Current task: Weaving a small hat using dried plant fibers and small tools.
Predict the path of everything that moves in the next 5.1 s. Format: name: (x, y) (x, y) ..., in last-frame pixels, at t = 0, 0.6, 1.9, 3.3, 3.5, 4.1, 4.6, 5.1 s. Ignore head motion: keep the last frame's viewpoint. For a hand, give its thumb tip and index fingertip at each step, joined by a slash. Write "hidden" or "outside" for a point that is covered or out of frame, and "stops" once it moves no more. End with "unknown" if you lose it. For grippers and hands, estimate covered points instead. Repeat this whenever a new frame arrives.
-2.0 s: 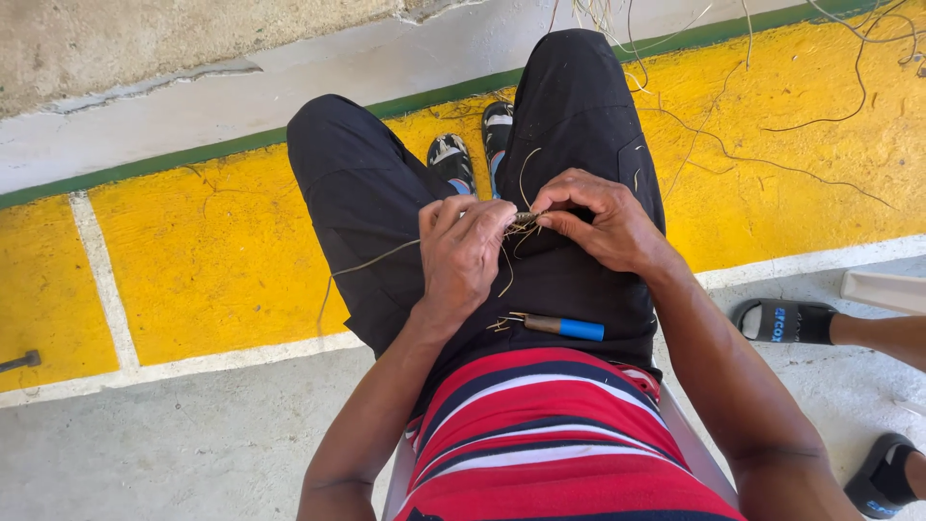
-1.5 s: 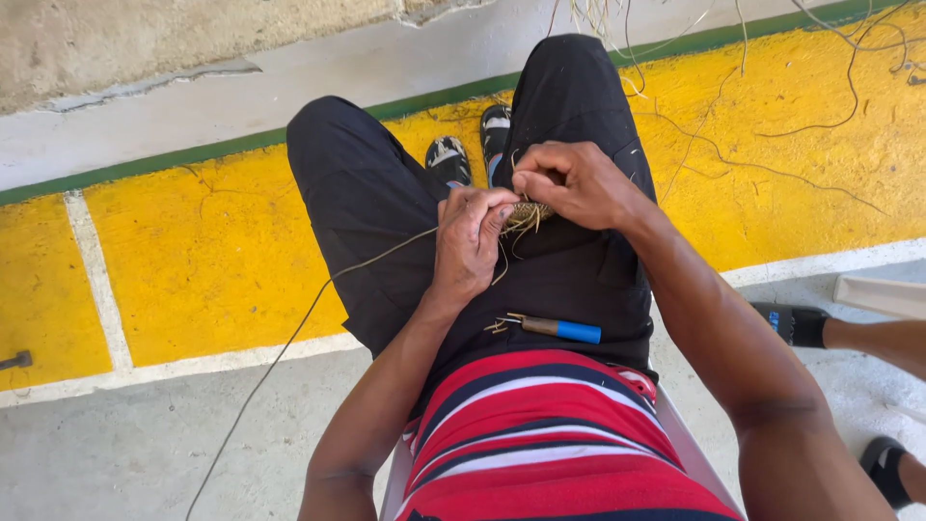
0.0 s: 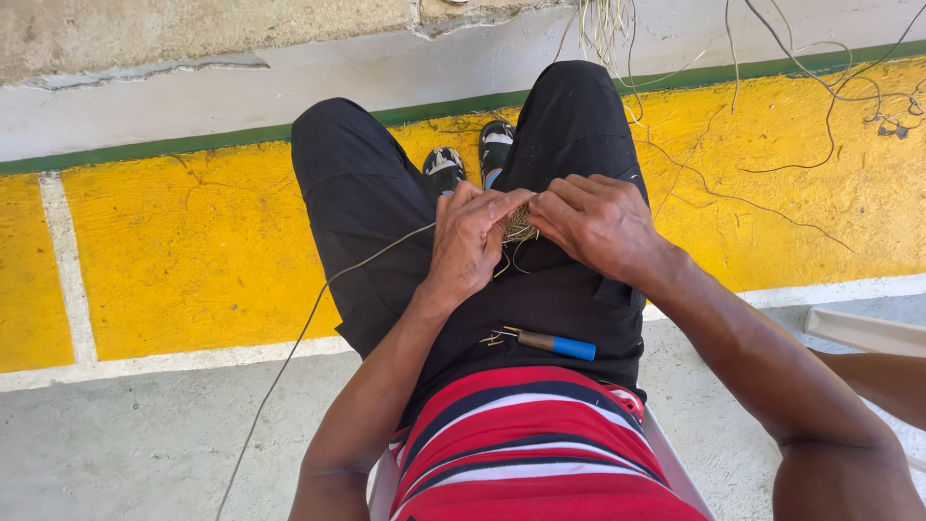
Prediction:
small round woven fiber hat piece: (519, 224) (531, 228) (522, 224) (534, 226) (536, 229) (541, 237) stops
awl with blue and wood handle: (553, 343) (553, 343) (553, 343) (547, 348) (577, 280) (564, 270) (570, 294) (558, 290)
left hand: (506, 217)/(529, 193) (517, 221)/(536, 209) (520, 211)/(532, 200) (527, 215)/(529, 199) (532, 227)/(522, 213) (536, 239)/(532, 230) (535, 256)/(533, 247) (525, 246)/(526, 235)
right hand: (530, 225)/(543, 214) (536, 205)/(527, 197) (537, 226)/(543, 210) (545, 360)/(547, 335) (574, 283)/(576, 251) (566, 267)/(556, 251) (566, 275)/(550, 260) (557, 288)/(540, 266)

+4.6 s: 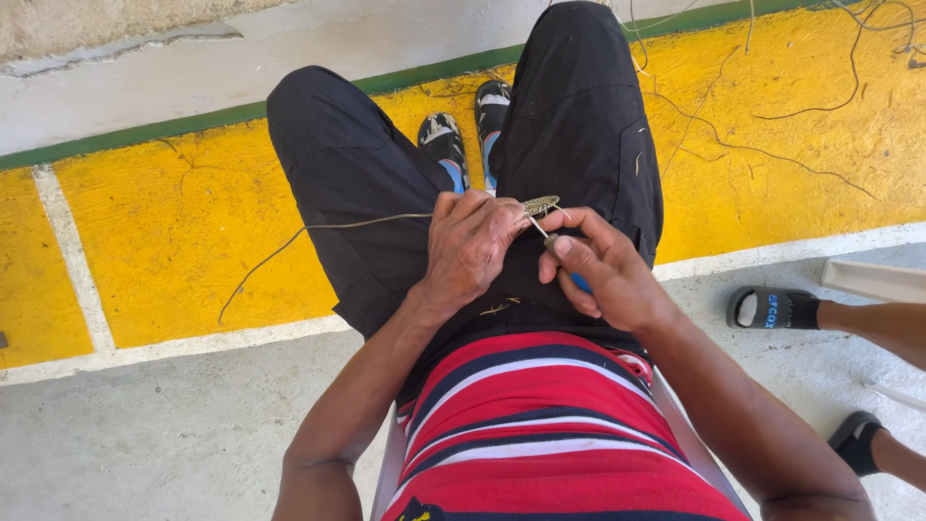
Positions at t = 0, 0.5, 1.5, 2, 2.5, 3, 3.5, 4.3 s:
small round woven fiber hat piece: (532, 208) (528, 204) (520, 204) (517, 204) (515, 203) (514, 203) (519, 200) (527, 207)
awl with blue and wood handle: (567, 262) (554, 259) (537, 317) stops
left hand: (527, 225)/(524, 215) (517, 215)/(516, 203) (507, 195)/(524, 180) (508, 192)/(526, 172) (506, 193)/(526, 171) (509, 192)/(527, 173) (500, 196)/(528, 179) (505, 204)/(525, 191)
right hand: (562, 242)/(545, 228) (552, 257)/(534, 235) (543, 199)/(531, 193) (534, 200)/(540, 187) (536, 199)/(542, 189) (530, 192)/(538, 186) (537, 190)/(528, 162) (533, 158)/(530, 146)

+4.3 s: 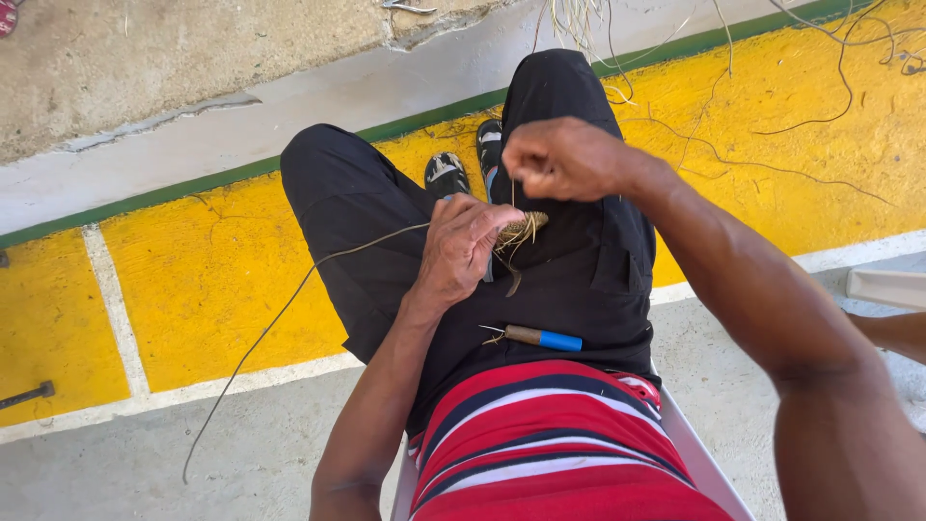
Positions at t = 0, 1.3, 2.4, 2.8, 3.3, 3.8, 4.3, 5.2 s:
small round woven fiber hat piece: (521, 227) (510, 226) (509, 222) (509, 225) (486, 180) (506, 194) (522, 208) (514, 217)
awl with blue and wood handle: (538, 337) (538, 337) (538, 337) (538, 337) (532, 328) (566, 261) (560, 250) (542, 287)
left hand: (501, 226)/(517, 212) (492, 228)/(511, 203) (496, 216)/(499, 204) (512, 216)/(501, 185) (472, 168)/(461, 160) (490, 196)/(483, 185) (512, 214)/(503, 207) (509, 242)/(498, 224)
right hand: (526, 181)/(522, 171) (521, 215)/(515, 201) (523, 214)/(515, 198) (520, 211)/(512, 197) (534, 345)/(529, 321) (547, 281)/(538, 240) (542, 249)/(539, 215) (539, 236)/(542, 222)

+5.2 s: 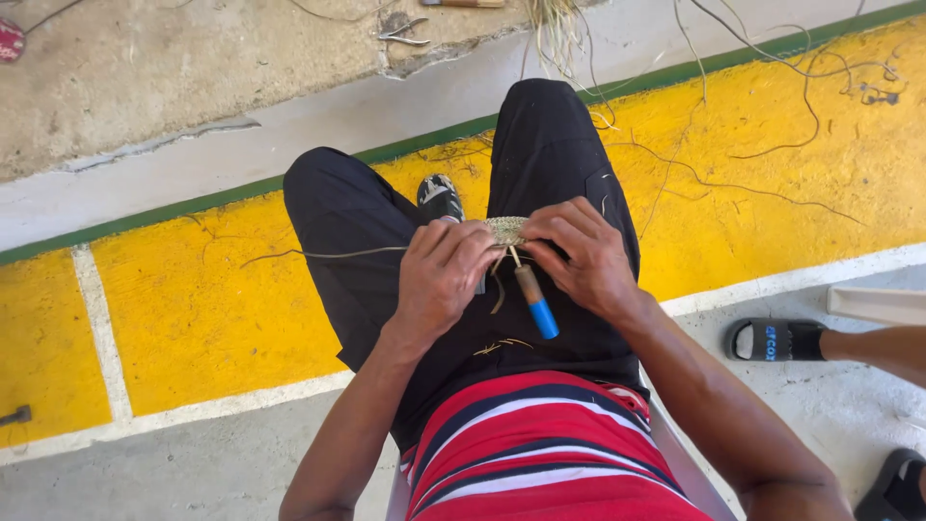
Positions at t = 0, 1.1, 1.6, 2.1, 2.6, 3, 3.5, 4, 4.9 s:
small round woven fiber hat piece: (505, 230) (492, 241) (500, 247) (495, 230) (483, 226) (477, 218) (470, 219) (472, 231) hidden
awl with blue and wood handle: (534, 298) (528, 303) (534, 301) (525, 287) (516, 288) (515, 281) (511, 285) (509, 292) (499, 304)
left hand: (500, 254)/(489, 237) (490, 249)/(452, 257) (493, 252)/(476, 239) (483, 241)/(481, 227) (479, 235)/(477, 223) (478, 232)/(473, 215) (471, 231)/(466, 216) (466, 236)/(465, 228) (512, 258)/(503, 220)
right hand: (529, 248)/(532, 234) (524, 252)/(526, 241) (522, 246)/(523, 237) (517, 241)/(513, 230) (585, 69)/(585, 68) outside outside (671, 46)/(680, 57) (559, 237)/(557, 224)

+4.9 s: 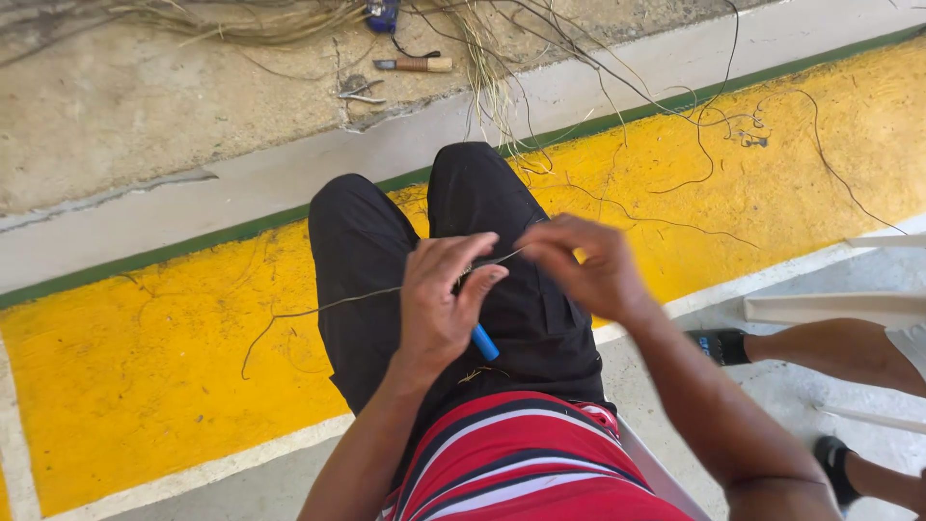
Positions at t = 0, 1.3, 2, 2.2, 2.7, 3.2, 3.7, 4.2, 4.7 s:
small wooden-handled knife: (414, 64) (414, 64) (414, 64) (416, 54) (433, 32) (458, 199) (457, 214) (455, 77) (409, 37)
long pale plant fiber strand: (509, 256) (375, 189) (419, 222) (407, 218) (396, 200) (451, 197) (458, 215) (384, 232) (398, 229)
left hand: (502, 271)/(492, 238) (86, 351)/(94, 350) (413, 233)/(412, 238) (403, 227)/(409, 239) (387, 213)/(401, 223) (441, 207)/(449, 223) (445, 227)/(453, 241) (375, 254)/(384, 260) (373, 247)/(378, 237)
right hand: (531, 254)/(528, 243) (600, 187)/(612, 196) (460, 73)/(460, 75) (431, 60)/(423, 43) (441, 55)/(437, 29) (467, 210)/(457, 181) (467, 215)/(462, 217) (447, 94)/(456, 78) (401, 63)/(403, 77)

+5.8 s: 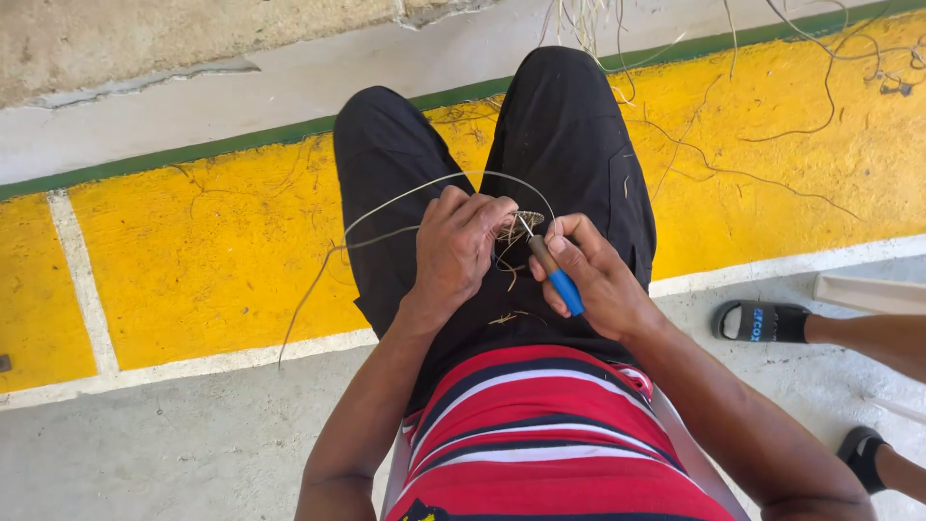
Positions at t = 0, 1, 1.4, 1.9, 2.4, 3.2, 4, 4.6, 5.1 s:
small round woven fiber hat piece: (518, 224) (506, 244) (505, 245) (512, 228) (499, 219) (506, 236) (497, 230) (492, 234) (505, 235)
awl with blue and wood handle: (553, 272) (549, 318) stops
long pale plant fiber strand: (463, 174) (497, 295) (463, 308) (541, 313) (531, 314) (527, 311) (537, 298) stops
left hand: (510, 224)/(517, 207) (500, 218)/(505, 216) (505, 221)/(505, 217) (500, 233)/(502, 225) (483, 244)/(451, 260) (499, 234)/(496, 225) (484, 223)/(489, 217) (490, 219)/(491, 212) (495, 227)/(498, 218)
right hand: (558, 239)/(549, 241) (540, 256)/(542, 244) (534, 258)/(534, 243) (524, 236)/(528, 222) (523, 242)/(527, 233) (521, 241)/(525, 228) (513, 217)/(514, 199) (498, 232)/(498, 215) (516, 220)/(515, 198)

